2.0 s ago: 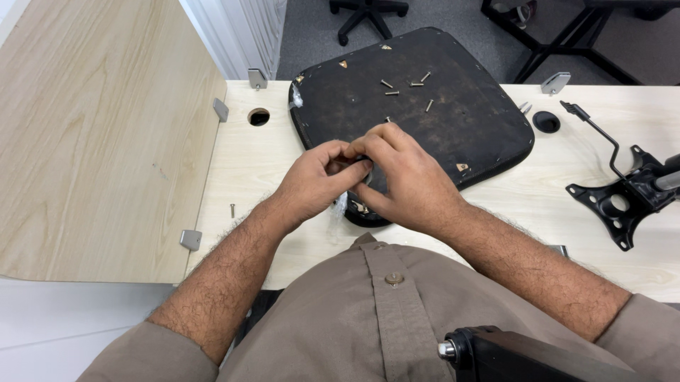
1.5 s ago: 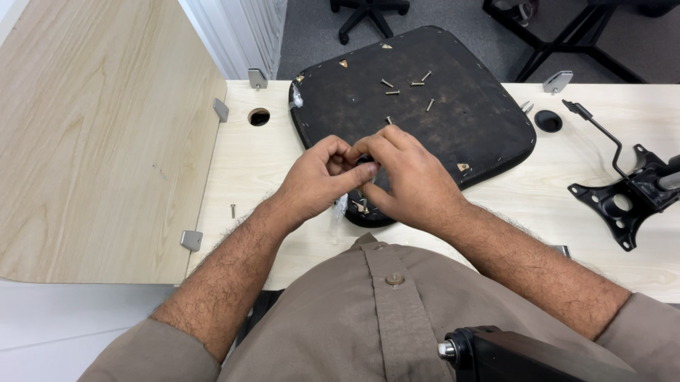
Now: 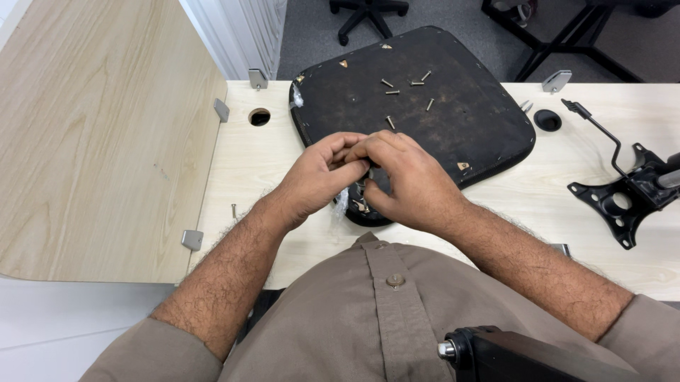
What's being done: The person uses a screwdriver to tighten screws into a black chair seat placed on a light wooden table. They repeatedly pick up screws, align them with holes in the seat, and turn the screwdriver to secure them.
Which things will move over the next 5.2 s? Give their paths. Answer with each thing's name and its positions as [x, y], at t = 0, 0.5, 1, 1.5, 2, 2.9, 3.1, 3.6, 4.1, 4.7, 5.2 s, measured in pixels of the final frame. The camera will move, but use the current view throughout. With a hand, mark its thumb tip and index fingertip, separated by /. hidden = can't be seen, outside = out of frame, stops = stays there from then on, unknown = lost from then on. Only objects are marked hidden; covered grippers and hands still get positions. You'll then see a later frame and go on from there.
left hand: [367, 163]/[370, 144] [368, 168]/[371, 148] [367, 162]/[373, 149] [373, 165]/[371, 152] [370, 168]/[371, 160] [372, 173]/[366, 157] [366, 162]/[370, 150] [359, 159]/[371, 153] [365, 169]/[368, 155] [372, 176]/[363, 156] [350, 151]/[362, 153]
right hand: [366, 182]/[353, 160] [364, 182]/[354, 159] [364, 179]/[355, 157] [366, 177]/[361, 147] [367, 179]/[365, 150] [365, 182]/[363, 156] [366, 181]/[358, 155] [372, 180]/[357, 154] [361, 188]/[354, 156] [364, 184]/[354, 158] [363, 185]/[364, 154]

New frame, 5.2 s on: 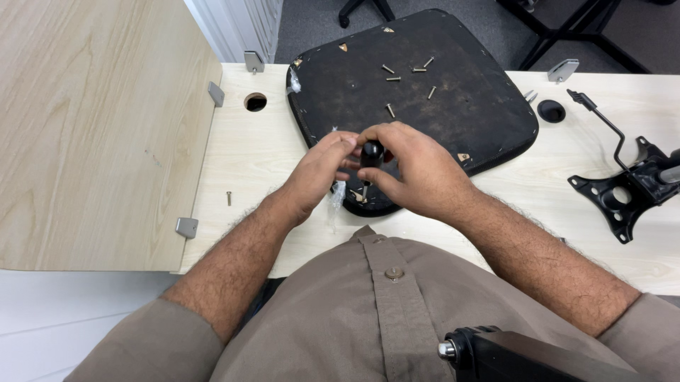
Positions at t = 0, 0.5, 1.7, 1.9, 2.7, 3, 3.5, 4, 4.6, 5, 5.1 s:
black-handled screwdriver: [370, 162] [379, 151] [429, 122] [430, 121] [438, 124] [448, 142] [450, 145] [441, 145] stops
silver screw: [364, 193] [365, 192] [388, 148] [416, 140] stops
left hand: [349, 142]/[361, 144] [364, 201]/[366, 193] [384, 171]/[377, 143] [365, 172]/[359, 156] [346, 190]/[337, 200] [345, 191]/[336, 202] [345, 193]/[336, 200] [343, 191]/[336, 202] [362, 214]/[350, 227] [369, 218]/[350, 234] [363, 211]/[343, 230]
right hand: [362, 177]/[363, 145] [368, 169]/[363, 140] [422, 135]/[428, 112] [423, 135]/[430, 112] [425, 142]/[427, 144] [442, 146]/[434, 157] [443, 150]/[436, 162] [437, 169]/[440, 168] [448, 192]/[459, 183] [457, 195]/[468, 189] [454, 192]/[464, 188]

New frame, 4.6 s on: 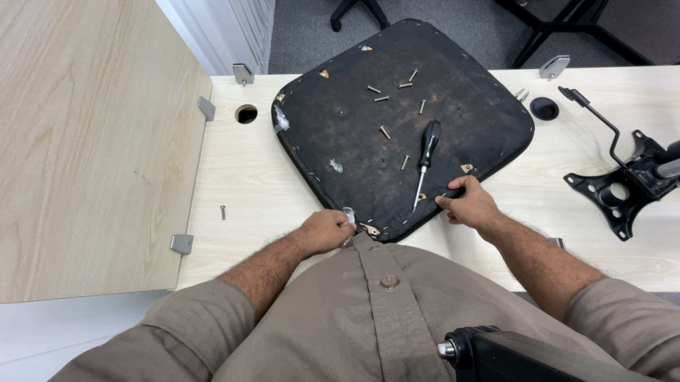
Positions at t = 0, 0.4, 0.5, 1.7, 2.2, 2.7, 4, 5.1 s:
black chair seat: [401, 125] [400, 127] [400, 127] [395, 107] [395, 101] [389, 113] [367, 136] [376, 131]
black-handled screwdriver: [426, 157] [426, 157] [426, 157] [462, 155] [451, 152] [459, 154] [427, 206] [461, 172]
left hand: [354, 227]/[343, 240] [361, 230]/[343, 248] [354, 224]/[336, 244] [297, 128]/[265, 105] [303, 130]/[271, 78] [298, 153]/[259, 117] [278, 171]/[261, 181] [331, 216]/[307, 224]
right hand: [440, 199]/[450, 189] [449, 201]/[459, 194] [445, 199]/[456, 194] [457, 175]/[463, 182] [445, 177]/[451, 187] [452, 174]/[456, 186] [426, 220]/[435, 228] [459, 184]/[476, 188]

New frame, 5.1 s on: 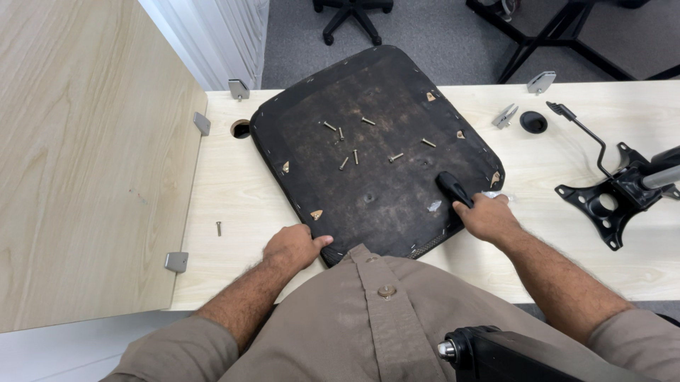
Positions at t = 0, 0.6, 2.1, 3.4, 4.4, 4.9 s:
black chair seat: [375, 154] [373, 148] [352, 149] [343, 140] [337, 141] [338, 142]
black-handled screwdriver: [461, 196] [445, 215] [442, 175] [422, 184] [476, 170] [454, 194]
left hand: [330, 239]/[306, 245] [281, 177]/[277, 161] [310, 214]/[297, 211] [313, 218]/[296, 200] [304, 232]/[293, 200] [302, 234]/[293, 200]
right hand: [459, 205]/[476, 208] [440, 222]/[453, 228] [438, 181]/[450, 168] [420, 192]/[431, 183] [462, 173]/[469, 170] [446, 200]/[456, 186]

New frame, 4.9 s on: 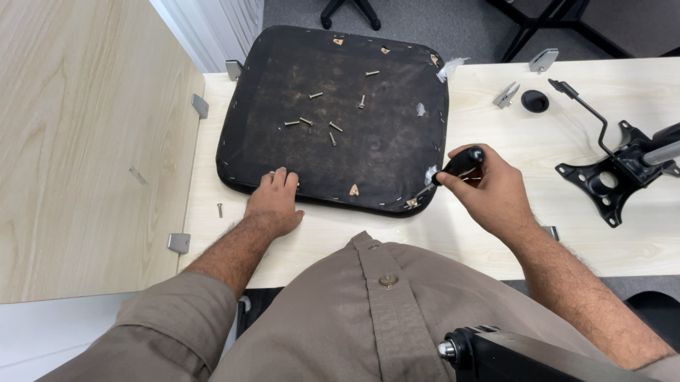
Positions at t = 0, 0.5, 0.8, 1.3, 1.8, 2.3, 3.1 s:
left hand: [300, 216]/[290, 181] [299, 217]/[291, 182] [299, 217]/[290, 182] [298, 217]/[289, 182] [321, 197]/[308, 180] [474, 176]/[479, 164] [471, 175]/[469, 158]
right hand: [443, 177]/[454, 163] [439, 184]/[451, 169] [442, 182]/[455, 166] [441, 185]/[454, 169] [437, 190]/[443, 173] [435, 191]/[446, 174] [445, 177]/[461, 166]

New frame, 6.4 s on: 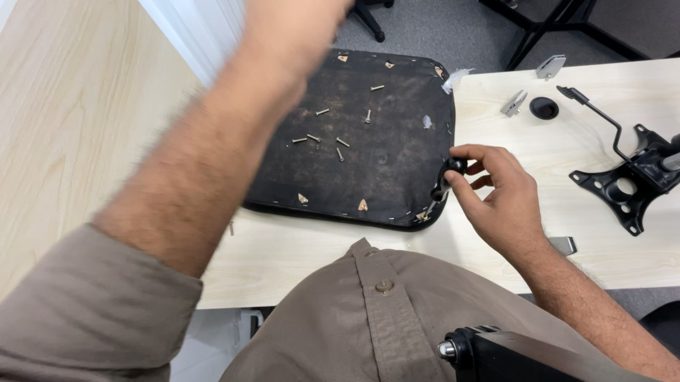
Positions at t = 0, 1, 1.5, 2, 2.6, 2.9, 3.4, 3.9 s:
left hand: [344, 0]/outside [459, 176]/[431, 172] [457, 175]/[446, 165] [457, 177]/[445, 164] [465, 176]/[448, 173] [461, 174]/[458, 158] [459, 174]/[450, 160] [460, 172]/[452, 158]
right hand: [450, 177]/[454, 156] [435, 190]/[445, 170] [445, 192]/[455, 164] [445, 194]/[457, 165] [439, 200]/[455, 173] [449, 193]/[458, 163] [450, 187]/[454, 164] [449, 186]/[453, 164]

